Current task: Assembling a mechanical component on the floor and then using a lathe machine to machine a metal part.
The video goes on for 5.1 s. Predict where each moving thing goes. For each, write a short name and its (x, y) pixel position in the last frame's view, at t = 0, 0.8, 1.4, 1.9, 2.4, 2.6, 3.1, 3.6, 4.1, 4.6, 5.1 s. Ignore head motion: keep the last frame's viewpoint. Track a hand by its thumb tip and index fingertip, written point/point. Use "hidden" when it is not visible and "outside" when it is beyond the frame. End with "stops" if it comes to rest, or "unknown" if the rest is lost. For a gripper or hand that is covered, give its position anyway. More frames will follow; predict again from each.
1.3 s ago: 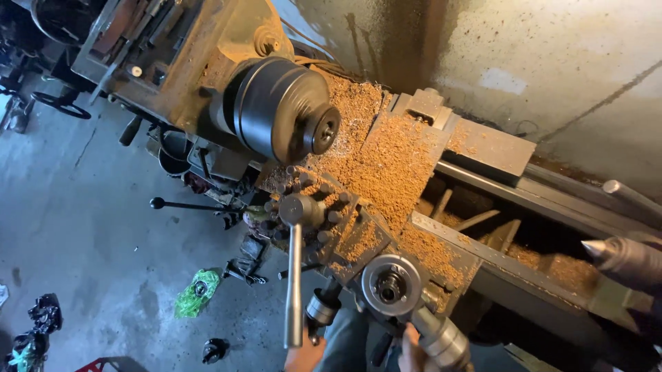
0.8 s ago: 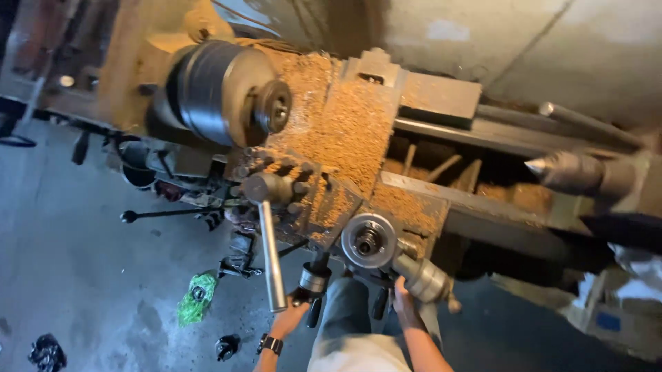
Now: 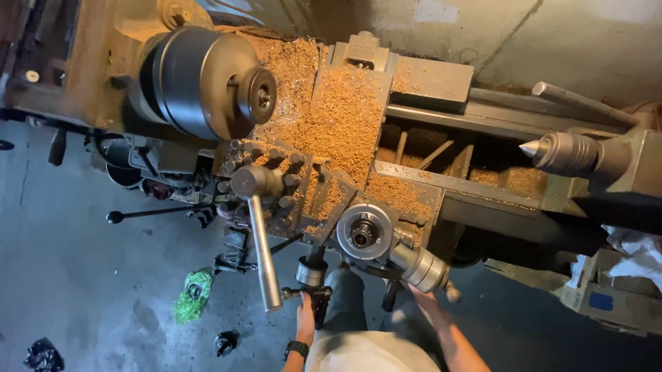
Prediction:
lathe carriage handwheel: (381, 274) (375, 267) (373, 264) (373, 266) (370, 260) (371, 259) (373, 267) (367, 266) (368, 265) stops
left hand: (304, 291)/(317, 304) (370, 256)/(343, 250) (382, 264)/(349, 256) (357, 251)/(352, 250) (374, 261)/(351, 254) (374, 254)/(344, 254) (349, 245)/(347, 242) (354, 260)/(343, 250) (314, 291)/(288, 280) (320, 288)/(303, 271) (362, 271)/(358, 261)
right hand: (394, 278)/(400, 260) (386, 277)/(388, 267) (382, 272)/(388, 278) (397, 278)/(404, 254) (378, 270)/(384, 261) (377, 270)/(388, 263) (395, 276)/(399, 258) (372, 273)/(376, 274) (346, 270)/(364, 260) (388, 257)/(386, 266) (400, 256)/(398, 255)

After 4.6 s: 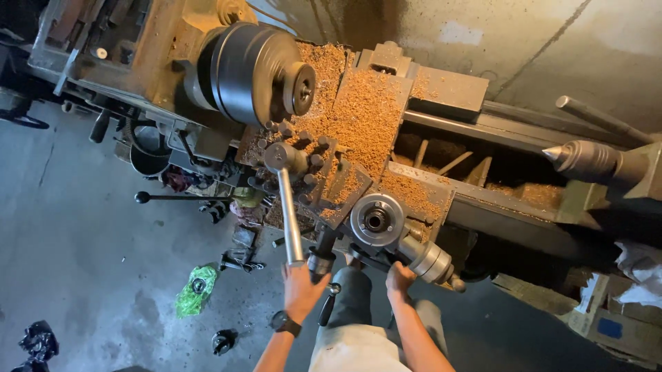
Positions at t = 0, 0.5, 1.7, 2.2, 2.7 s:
left hand: (332, 277)/(317, 260) (372, 270)/(368, 260) (388, 273)/(382, 264) (378, 273)/(371, 269) (378, 273)/(373, 265)
right hand: (397, 261)/(394, 271) (409, 263)/(407, 261) (414, 263)/(409, 262) (409, 266)/(402, 264) (413, 266)/(408, 265)

